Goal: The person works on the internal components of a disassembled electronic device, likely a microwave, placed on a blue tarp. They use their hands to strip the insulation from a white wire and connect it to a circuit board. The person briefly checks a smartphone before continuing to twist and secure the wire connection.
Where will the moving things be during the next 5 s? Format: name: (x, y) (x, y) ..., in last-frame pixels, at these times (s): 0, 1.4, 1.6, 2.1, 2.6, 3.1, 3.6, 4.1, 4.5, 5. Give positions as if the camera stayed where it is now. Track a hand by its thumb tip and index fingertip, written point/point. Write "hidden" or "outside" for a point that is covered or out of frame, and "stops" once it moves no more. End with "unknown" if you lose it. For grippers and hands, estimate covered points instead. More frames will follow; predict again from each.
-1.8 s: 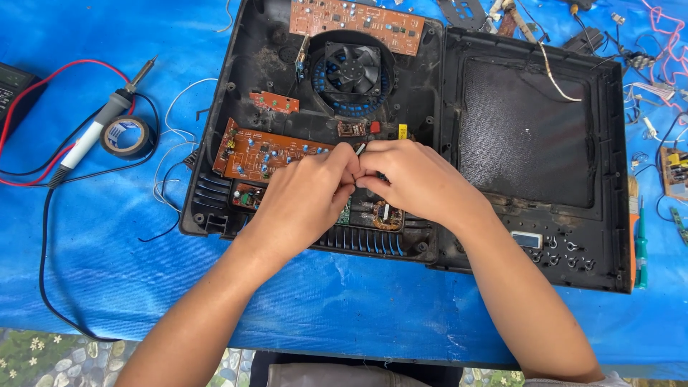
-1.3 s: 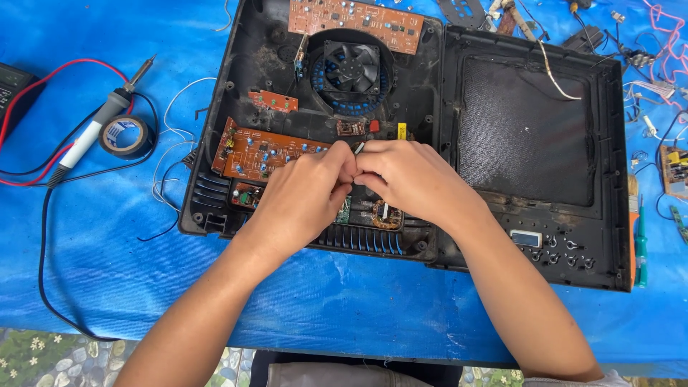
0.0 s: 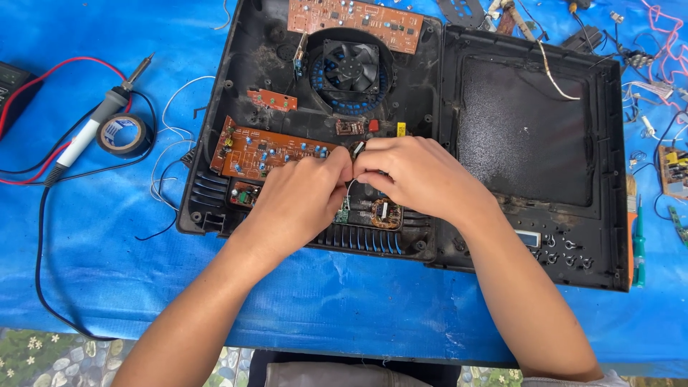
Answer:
short white wire: (350, 185) (401, 196) (407, 205) (400, 212) (409, 217) (415, 222) (416, 212) (402, 227) (401, 219) (410, 223)
left hand: (334, 189)/(337, 184) (390, 219)/(388, 187) (398, 212)/(384, 202) (385, 212)/(386, 202) (389, 217)/(376, 211) (398, 213)/(390, 208) (395, 213)/(385, 207) (387, 214)/(379, 203) (379, 210)/(374, 204) (389, 221)/(383, 215)
right hand: (366, 173)/(366, 185) (424, 199)/(429, 208) (430, 209)/(431, 212) (426, 217)/(424, 217) (430, 222)/(429, 220) (433, 234)/(429, 229) (442, 221)/(440, 217) (427, 233)/(422, 237) (437, 224)/(432, 229) (442, 218)/(439, 220)

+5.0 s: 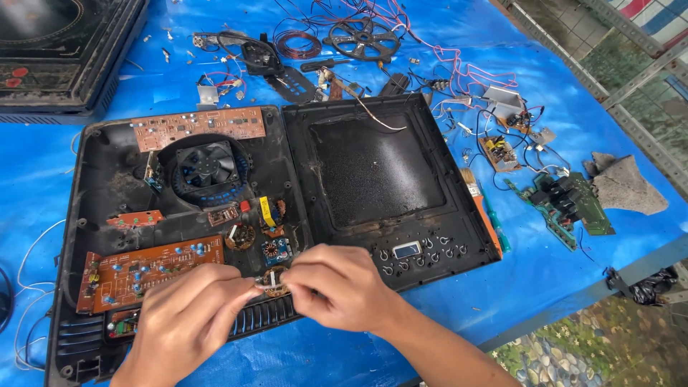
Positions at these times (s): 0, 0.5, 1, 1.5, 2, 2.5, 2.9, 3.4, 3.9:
short white wire: (270, 288) (268, 270) (260, 262) (259, 262) (273, 262) (284, 250) (279, 258) stops
left hand: (253, 293)/(248, 289) (240, 286)/(241, 280) (225, 273)/(238, 266) (230, 269)/(240, 268) (241, 279)/(246, 278) (262, 291)/(235, 276) (259, 279)/(242, 264) (257, 278)/(248, 256) (249, 277)/(252, 256)
right hand: (295, 272)/(289, 275) (300, 260)/(296, 266) (297, 254)/(292, 258) (295, 255)/(291, 260) (302, 248)/(300, 253) (312, 243)/(307, 244) (308, 248)/(303, 249) (303, 247)/(294, 250) (304, 246)/(296, 250)

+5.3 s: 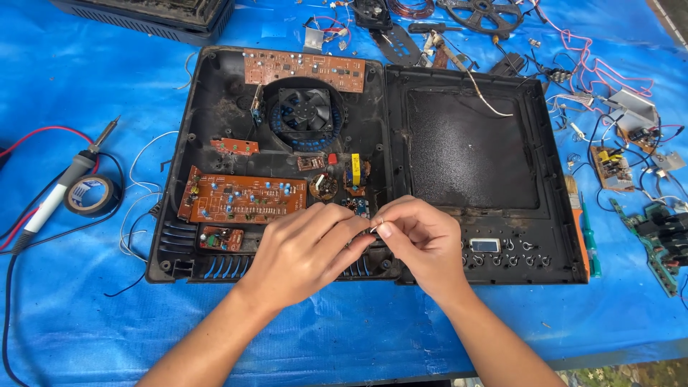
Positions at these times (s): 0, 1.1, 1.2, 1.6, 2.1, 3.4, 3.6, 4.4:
short white wire: (373, 229) (376, 230) (371, 234) (398, 217) (390, 225) (381, 237) (374, 237) (383, 236)
left hand: (371, 235)/(369, 227) (368, 236)/(362, 235) (368, 236)/(361, 237) (366, 242)/(360, 245) (368, 241)/(362, 237) (363, 241)/(361, 244) (363, 239)/(359, 244) (372, 244)/(365, 240)
right hand: (379, 222)/(375, 220) (377, 231)/(374, 231) (374, 233)/(371, 231) (390, 222)/(382, 227) (378, 233)/(375, 236) stops

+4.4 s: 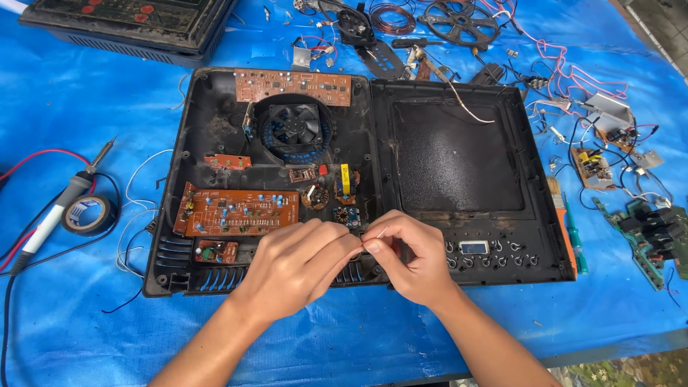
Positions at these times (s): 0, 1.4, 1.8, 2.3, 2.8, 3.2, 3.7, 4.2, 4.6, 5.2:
short white wire: (371, 242) (375, 227) (397, 212) (418, 187) (377, 207) (362, 221) (345, 229) (341, 227) (320, 216) (305, 207)
left hand: (360, 250)/(354, 247) (352, 239)/(354, 239) (359, 252)/(323, 256) (332, 236)/(320, 251) (304, 242)/(316, 255) (293, 256)/(310, 252) (314, 217)/(323, 207) (328, 227)/(332, 229) (310, 214)/(313, 219) (292, 209)/(295, 215)
right hand: (371, 241)/(366, 244) (378, 230)/(374, 234) (397, 216)/(396, 216) (417, 196)/(416, 181) (391, 200)/(379, 198) (376, 211)/(367, 214) (364, 219)/(353, 222) (353, 224)/(346, 225) (334, 222)/(323, 223) (319, 211)/(312, 206)

